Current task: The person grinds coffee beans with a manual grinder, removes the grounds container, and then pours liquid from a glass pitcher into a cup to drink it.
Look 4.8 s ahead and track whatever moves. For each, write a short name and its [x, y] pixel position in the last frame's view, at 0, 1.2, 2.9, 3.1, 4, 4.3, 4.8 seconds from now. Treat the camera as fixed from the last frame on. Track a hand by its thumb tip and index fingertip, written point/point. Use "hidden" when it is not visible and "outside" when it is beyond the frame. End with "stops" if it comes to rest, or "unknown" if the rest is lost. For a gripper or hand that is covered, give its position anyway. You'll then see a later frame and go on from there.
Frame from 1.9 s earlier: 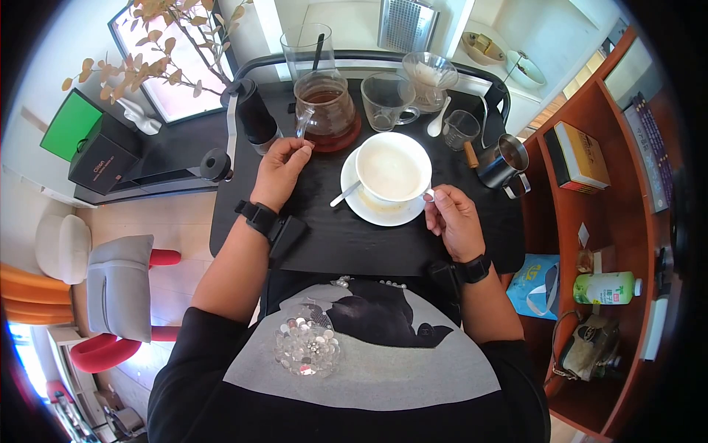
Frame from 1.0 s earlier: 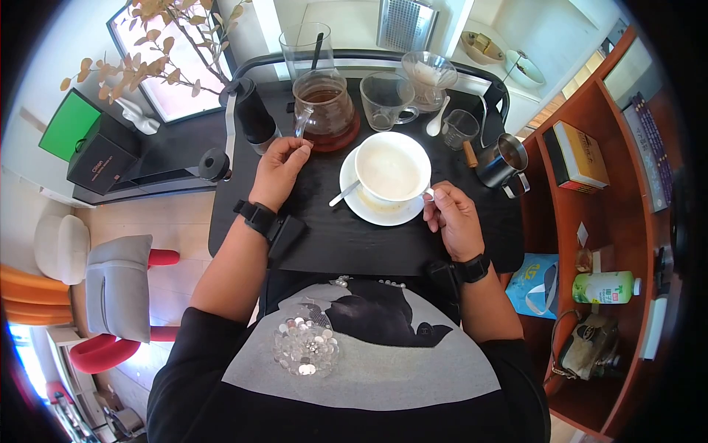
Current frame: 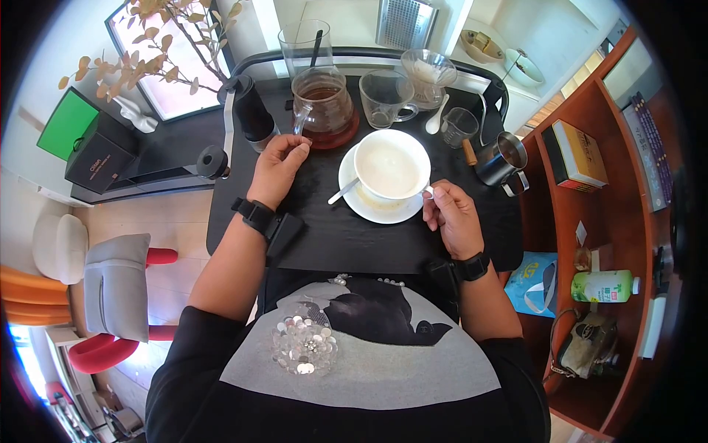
left hand: [306, 146]/[307, 142] [305, 147]/[307, 142] [304, 147]/[308, 143] [306, 147]/[308, 143] [303, 147]/[308, 142] [303, 146]/[308, 141] [288, 169]/[282, 140]
right hand: [437, 188]/[424, 196] [438, 189]/[424, 195] [438, 190]/[425, 196] [438, 190]/[425, 195] [436, 189]/[424, 198] [436, 187]/[425, 196] [520, 195]/[492, 160]

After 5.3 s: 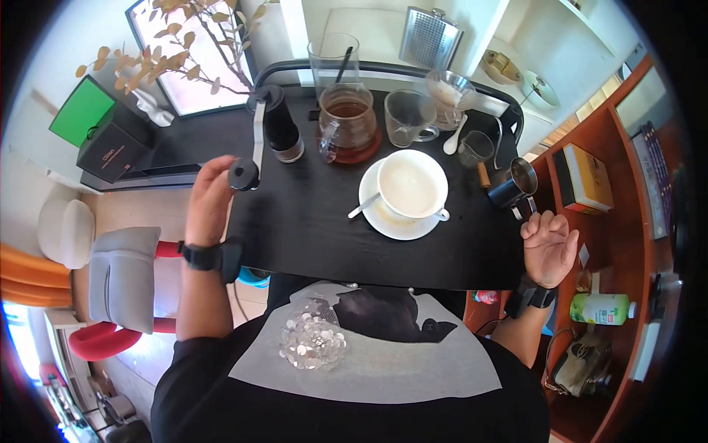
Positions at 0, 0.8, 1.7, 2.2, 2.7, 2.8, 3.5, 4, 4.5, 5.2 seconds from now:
black manual coffee grinder: [278, 119] [274, 130] [284, 147] [291, 158] [300, 179] [294, 174] [292, 150] [295, 163] [295, 176] [280, 157]
left hand: [225, 170]/[231, 157] [284, 145]/[276, 126] [313, 199]/[312, 169] [305, 188]/[297, 155] [311, 213]/[312, 184] [308, 211]/[309, 178] [305, 190]/[295, 160] [303, 192]/[296, 159] [309, 197]/[309, 168] [294, 198]/[292, 159]
right hand: [580, 238]/[555, 226] [575, 239]/[552, 223] [196, 201]/[192, 193] [362, 143]/[351, 128] [213, 150]/[210, 142] [256, 107]/[252, 98] [200, 234]/[206, 217] [356, 141]/[358, 128] [185, 185]/[195, 168] [232, 271]/[245, 255]

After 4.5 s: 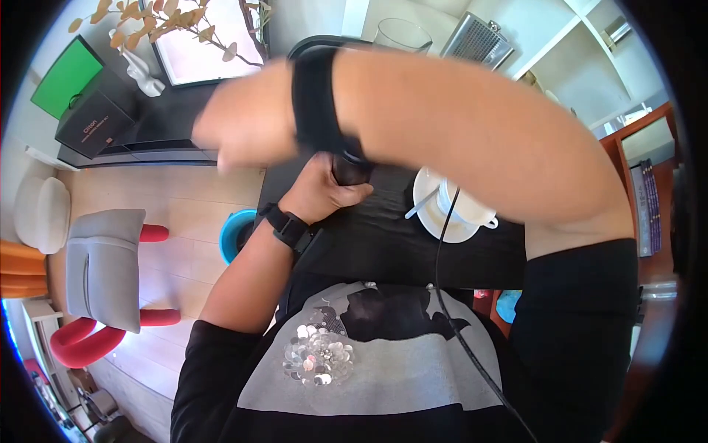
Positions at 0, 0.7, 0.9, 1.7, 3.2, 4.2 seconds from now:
black manual coffee grinder: [351, 166] [358, 146] [346, 172] [310, 132] [441, 303] [375, 301]
small glass grounds jar: hidden hidden hidden [342, 195] [432, 325] [391, 319]
left hand: [364, 191]/[364, 159] [370, 195]/[366, 150] [357, 202]/[358, 169] [343, 171]/[343, 149] [442, 356]/[462, 219] [380, 341]/[397, 238]
right hand: [232, 166]/[241, 145] [320, 289]/[331, 267] [220, 168]/[235, 144] [409, 202]/[402, 152] [407, 332]/[378, 263] [375, 328]/[353, 243]

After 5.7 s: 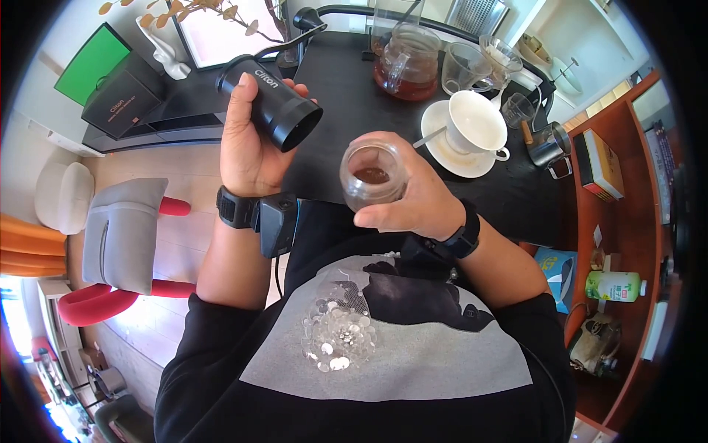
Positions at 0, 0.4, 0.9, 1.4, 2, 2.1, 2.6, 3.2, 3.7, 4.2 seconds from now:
black manual coffee grinder: [271, 102] [271, 103] [283, 100] [280, 102] [284, 103] [285, 104] [280, 103] [294, 101] [292, 96] [291, 92]
small glass grounds jar: [373, 176] [362, 156] [347, 136] stops
long metal spoon: [430, 136] [430, 136] [430, 136] [430, 136] [411, 132] [408, 131] [384, 127] [379, 129] [506, 54] [523, 54]
left hand: [240, 79]/[273, 76] [240, 81]/[271, 78] [259, 79]/[285, 78] [256, 86]/[280, 80] [266, 85]/[290, 85] [267, 87]/[291, 86] [268, 85]/[280, 84] [284, 84]/[293, 83] [278, 79]/[295, 78] [276, 74]/[296, 76]
right hand: [364, 222]/[356, 147] [346, 190]/[353, 135] [337, 164]/[352, 115] [391, 163]/[392, 125] [429, 155]/[427, 149] [431, 155]/[428, 147] [415, 160]/[412, 151] [411, 140]/[410, 136] [553, 80]/[547, 72] [548, 75]/[546, 65]

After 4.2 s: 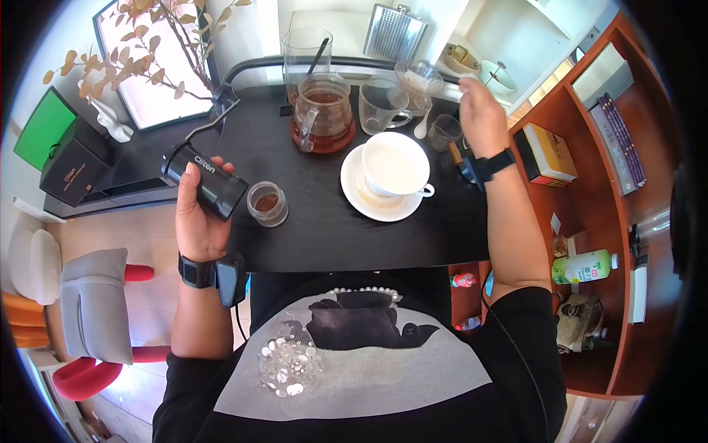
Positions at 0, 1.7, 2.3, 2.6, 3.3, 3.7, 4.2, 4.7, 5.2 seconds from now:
black manual coffee grinder: [205, 179] [192, 184] [198, 184] [199, 184] [198, 181] [208, 181] [199, 190] [204, 189] [191, 193]
long metal spoon: [440, 73] [372, 204] stops
clear coffee dripper with paper filter: [418, 81] [418, 84] [419, 58] [393, 73] stops
steel gooseneck kettle: [484, 159] [484, 159] [484, 159] [484, 159] [484, 159] [484, 159] [485, 165] [507, 142] [484, 111]
left hand: [187, 167]/[207, 160] [172, 175]/[190, 163] [179, 174]/[197, 163] [181, 174]/[198, 163] [178, 171]/[197, 159] [190, 169]/[208, 158] [180, 179]/[197, 167] [184, 179]/[201, 167] [171, 184]/[189, 171]
right hand: [468, 91]/[465, 81] [420, 103]/[425, 112] [436, 84]/[432, 89] [415, 91]/[411, 98] [511, 155]/[510, 148] [507, 180]/[498, 183] [505, 181]/[497, 192] [551, 157]/[543, 175] [530, 106]/[526, 133]

